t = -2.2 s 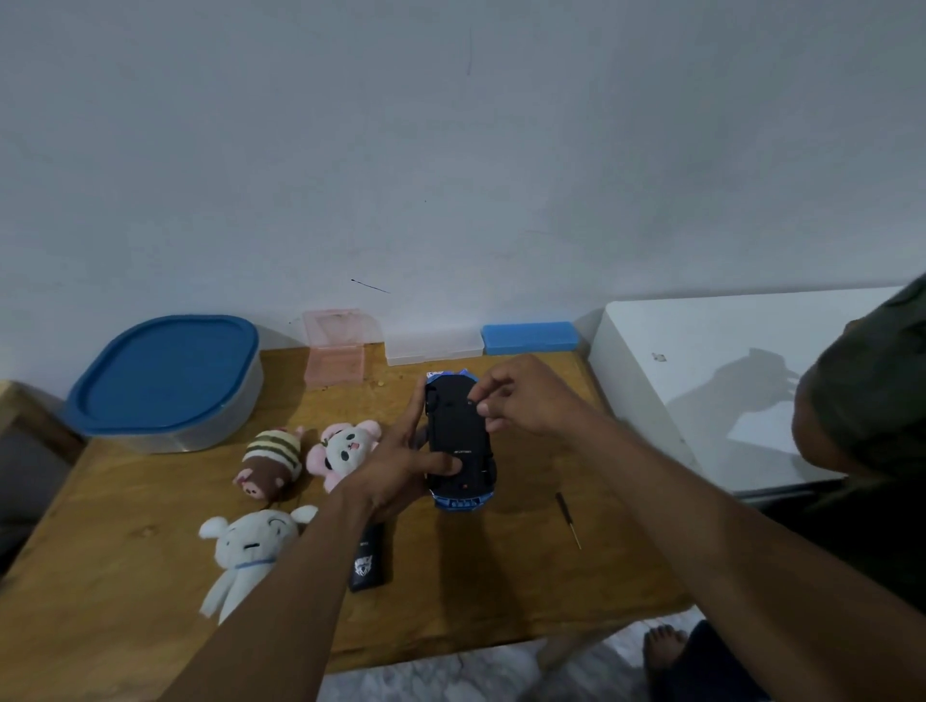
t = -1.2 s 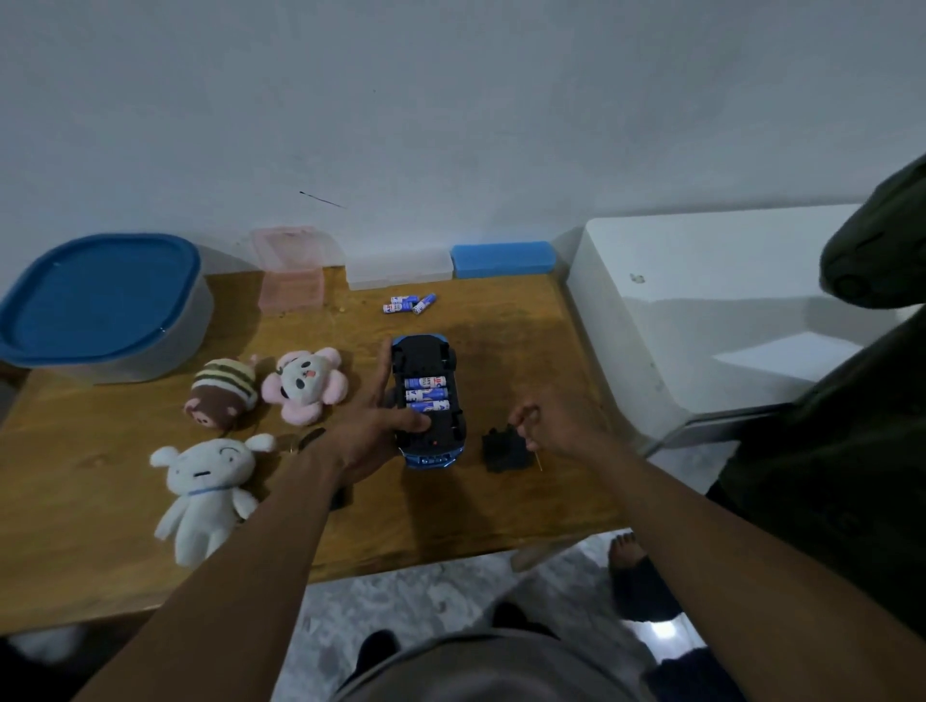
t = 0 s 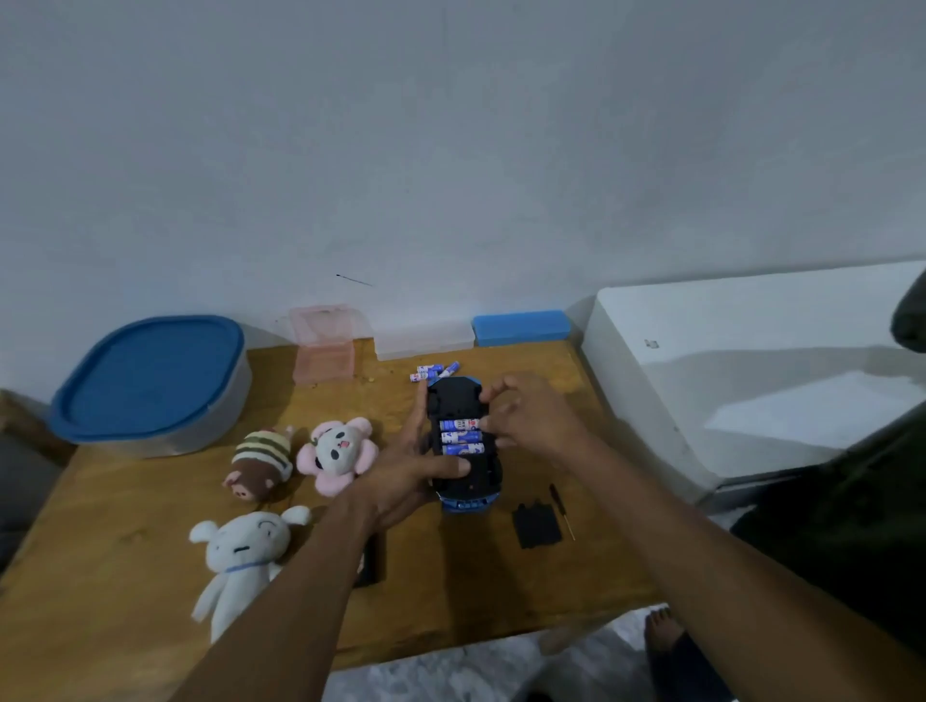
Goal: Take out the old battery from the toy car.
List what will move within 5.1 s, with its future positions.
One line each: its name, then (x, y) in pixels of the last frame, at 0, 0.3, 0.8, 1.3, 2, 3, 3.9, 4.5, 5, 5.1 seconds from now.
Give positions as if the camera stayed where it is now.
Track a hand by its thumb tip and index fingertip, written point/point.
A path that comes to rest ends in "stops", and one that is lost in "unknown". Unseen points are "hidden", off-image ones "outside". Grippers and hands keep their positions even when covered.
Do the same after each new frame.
blue and black toy car: (463, 443) (458, 429) (459, 415) (446, 420) (452, 425) (444, 418) (441, 419) (441, 411) (434, 415) (434, 416)
blue and white AA battery: (460, 424) (453, 412) (453, 400) (443, 401) (442, 405) hidden hidden hidden hidden hidden
blue and white AA battery: (462, 437) (456, 423) (459, 411) (446, 414) (450, 419) (442, 412) (441, 412) (441, 405) (434, 409) (434, 410)
blue and white AA battery: (463, 449) (458, 435) (462, 422) (449, 427) (453, 431) (447, 424) (444, 425) (444, 417) (438, 423) (438, 423)
left hand: (468, 476)/(440, 380) (462, 473)/(428, 370) (471, 457)/(422, 358) (459, 463)/(423, 365) (461, 462)/(422, 369) (457, 456)/(406, 368) (453, 457)/(406, 367) (456, 446)/(397, 358) (449, 449)/(408, 360) (449, 450)/(399, 357)
right hand: (481, 419)/(483, 400) (476, 406)/(477, 403) (472, 391)/(479, 396) (463, 396)/(475, 395) (448, 388)/(456, 385) (467, 399)/(470, 406) (466, 401)/(470, 405) (468, 397)/(467, 403) (471, 336)/(480, 339) unknown

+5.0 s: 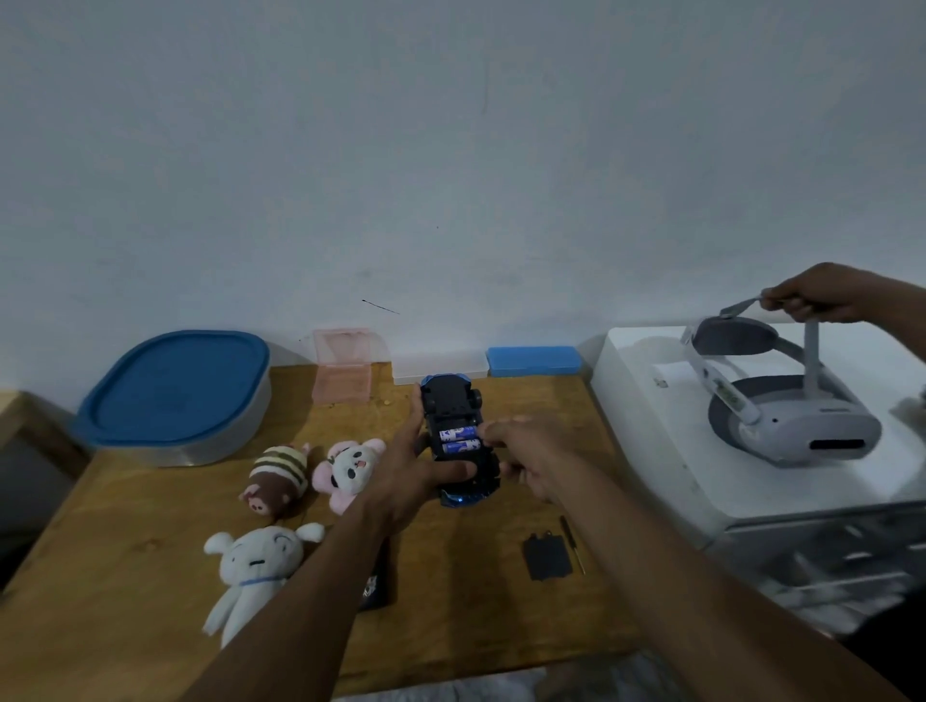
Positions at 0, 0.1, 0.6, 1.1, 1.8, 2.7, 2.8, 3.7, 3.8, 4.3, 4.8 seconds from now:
blue and black toy car: (459, 439) (458, 439) (461, 443) (468, 450) (475, 482) (469, 451) (465, 444) (455, 427) (457, 429) (452, 457) (465, 518)
blue and white AA battery: hidden hidden hidden hidden hidden (526, 443) (532, 448) (535, 440) (535, 439) (537, 435) (551, 489)
blue and white AA battery: (459, 433) (458, 433) (462, 439) (463, 443) (475, 469) (512, 431) (518, 437) (523, 439) (524, 440) (527, 441) (538, 489)
blue and white AA battery: (462, 446) (461, 447) (464, 452) (466, 456) (482, 482) (470, 459) (468, 454) (461, 432) (460, 433) (512, 416) (542, 517)
left hand: (470, 473)/(437, 384) (470, 473)/(427, 381) (476, 478)/(429, 388) (476, 483)/(455, 390) (479, 510)/(470, 409) (472, 493)/(460, 396) (472, 487)/(457, 391) (469, 464)/(441, 376) (472, 466)/(442, 375) (467, 496)/(444, 415) (480, 543)/(465, 475)

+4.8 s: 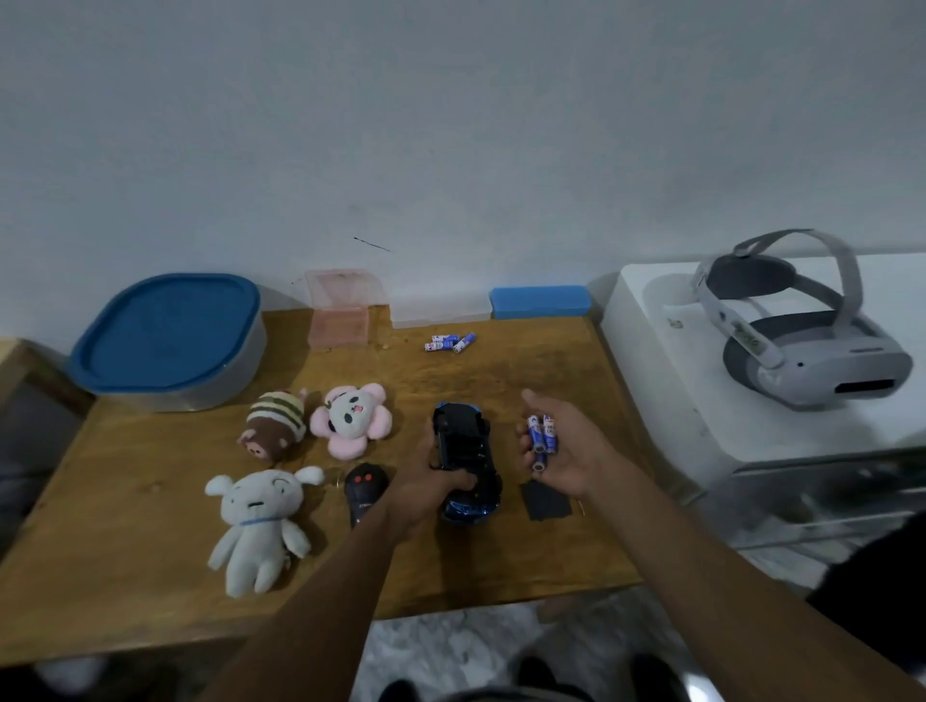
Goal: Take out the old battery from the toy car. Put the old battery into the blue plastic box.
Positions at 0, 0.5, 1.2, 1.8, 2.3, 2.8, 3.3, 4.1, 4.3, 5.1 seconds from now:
blue and black toy car: (464, 462) (462, 456) (449, 437) stops
left hand: (477, 486)/(462, 419) (470, 477)/(455, 424) (469, 357)/(464, 327) (534, 318)/(510, 308) (523, 314)/(495, 301) (516, 314)/(489, 302) (512, 309)/(510, 285) (528, 314)/(521, 283) (523, 327)/(520, 306) (525, 313)/(527, 299)
right hand: (514, 399)/(516, 418) (535, 404)/(529, 418) (540, 351)/(539, 376) (584, 296)/(579, 300) (565, 285)/(570, 283) (564, 311)/(575, 291) (566, 311)/(577, 288) (565, 315)/(573, 293) stops

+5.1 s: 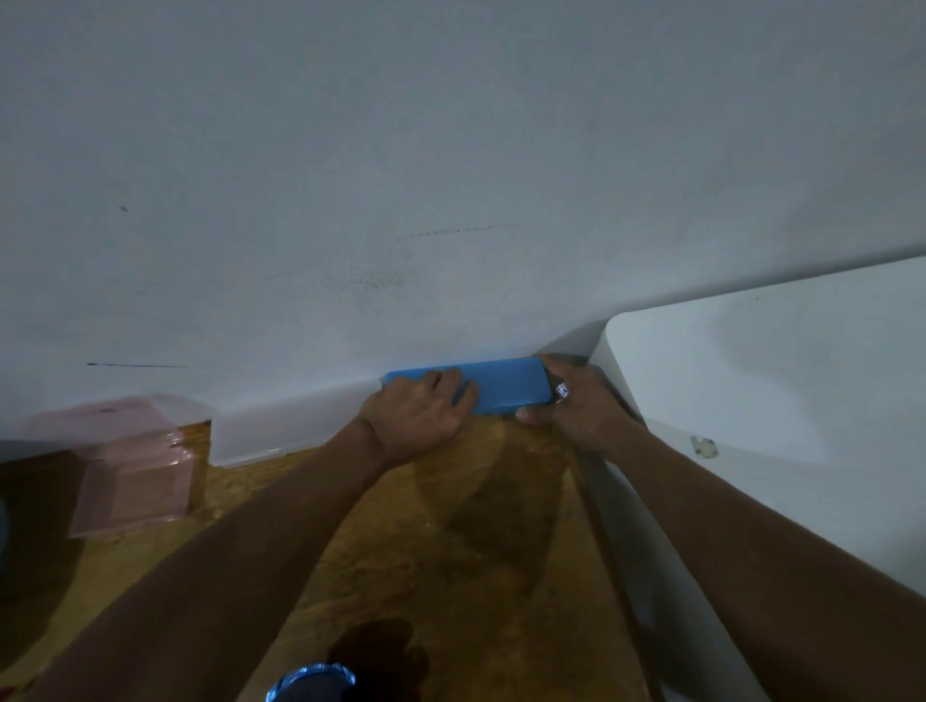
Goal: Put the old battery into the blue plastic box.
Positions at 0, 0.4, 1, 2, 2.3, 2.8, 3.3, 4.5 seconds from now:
left hand: (449, 410)/(451, 384) (445, 424)/(450, 397) (442, 409)/(453, 377) (398, 364)/(406, 353) (396, 357)/(400, 349) (399, 365)/(401, 353) (403, 427)/(416, 407) (388, 449)/(386, 410)
right hand: (515, 410)/(526, 366) (512, 411)/(522, 374) (515, 413)/(521, 367) (441, 429)/(464, 403) (425, 417)/(454, 397) (476, 396)/(483, 389) (521, 396)/(519, 365) (500, 429)/(507, 394)

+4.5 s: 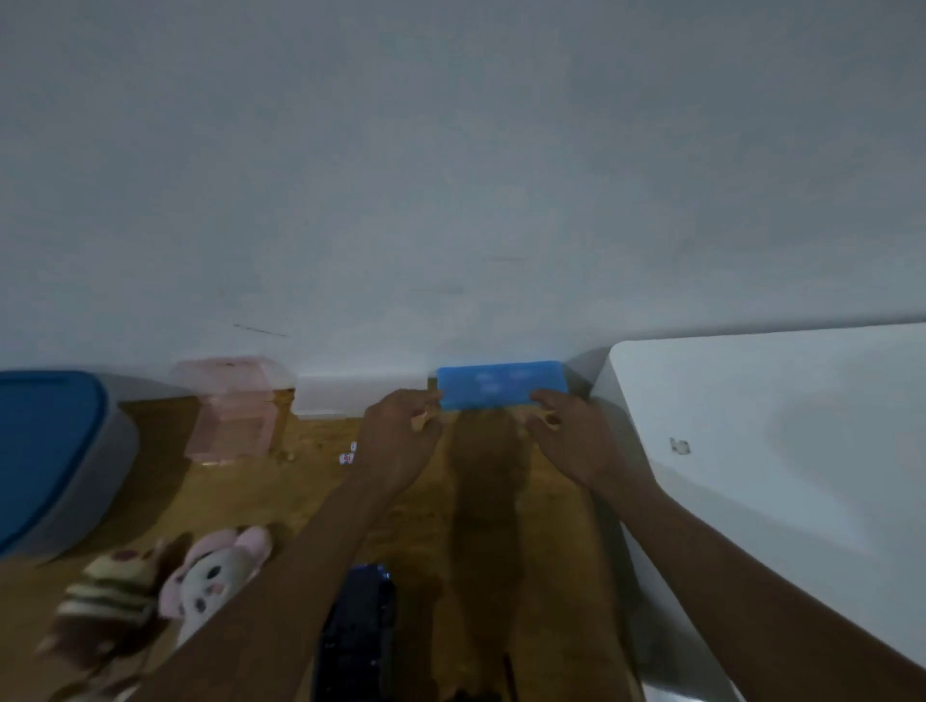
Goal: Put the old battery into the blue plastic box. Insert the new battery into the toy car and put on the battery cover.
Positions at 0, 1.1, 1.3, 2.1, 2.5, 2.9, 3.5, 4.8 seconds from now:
blue and black toy car: (357, 640) (407, 625) (416, 623) (399, 641) (398, 652) (373, 639) (348, 521) (359, 542)
blue and white AA battery: (393, 451) (393, 451) (393, 451) (393, 451) (393, 451) (393, 451) (393, 451) (273, 613)
left hand: (438, 413)/(439, 387) outside/(359, 620) outside/(355, 605) outside/(348, 628) outside/(336, 641) outside/(294, 629) (302, 598)/(266, 479) (273, 695)/(216, 522)
right hand: (523, 412)/(530, 390) (414, 688)/(403, 645) (408, 701)/(405, 658) (492, 691)/outside (514, 681)/outside (506, 667)/outside (412, 483)/(422, 469) (277, 598)/(301, 592)

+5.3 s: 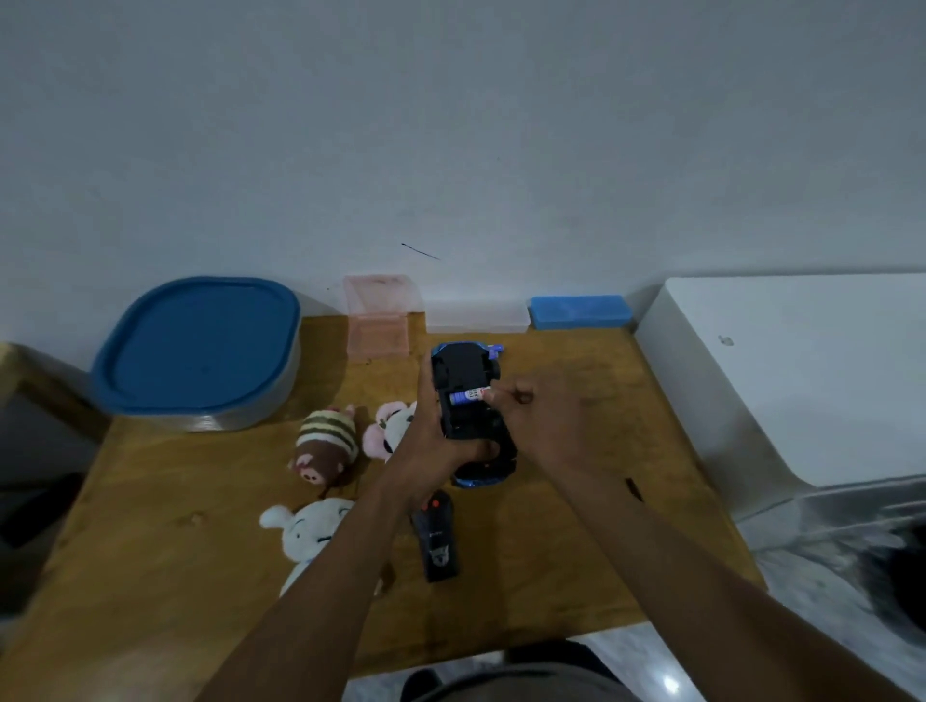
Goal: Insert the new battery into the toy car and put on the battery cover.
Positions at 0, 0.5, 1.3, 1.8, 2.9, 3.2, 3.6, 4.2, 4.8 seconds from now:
blue and black toy car: (472, 412) (478, 412) (453, 373) (464, 377) (464, 365) (465, 361) (467, 370) (457, 383) (454, 382)
blue and white AA battery: (469, 395) (471, 405) (449, 359) hidden (459, 352) (461, 349) (463, 356) (453, 365) (450, 364)
blue and white AA battery: (488, 357) (488, 357) (474, 358) (460, 359) (462, 364) (463, 361) (465, 368) (456, 378) (453, 378)
blue and white AA battery: (488, 349) (488, 349) (488, 349) (488, 349) (488, 349) (478, 344) (505, 335) (483, 380) (464, 389)
left hand: (500, 444)/(442, 338) (498, 442)/(467, 350) (480, 399)/(420, 326) (486, 411)/(439, 318) (485, 397)/(445, 326) (486, 388)/(447, 324) (483, 405)/(451, 332) (483, 426)/(429, 327) (479, 422)/(429, 326)
right hand: (488, 389)/(491, 383) (481, 404)/(492, 405) (486, 349)/(478, 348) (457, 350)/(456, 354) (510, 332)/(498, 331) (489, 340)/(484, 338) (505, 328)/(511, 335) (501, 363)/(500, 355) (473, 389)/(474, 374)

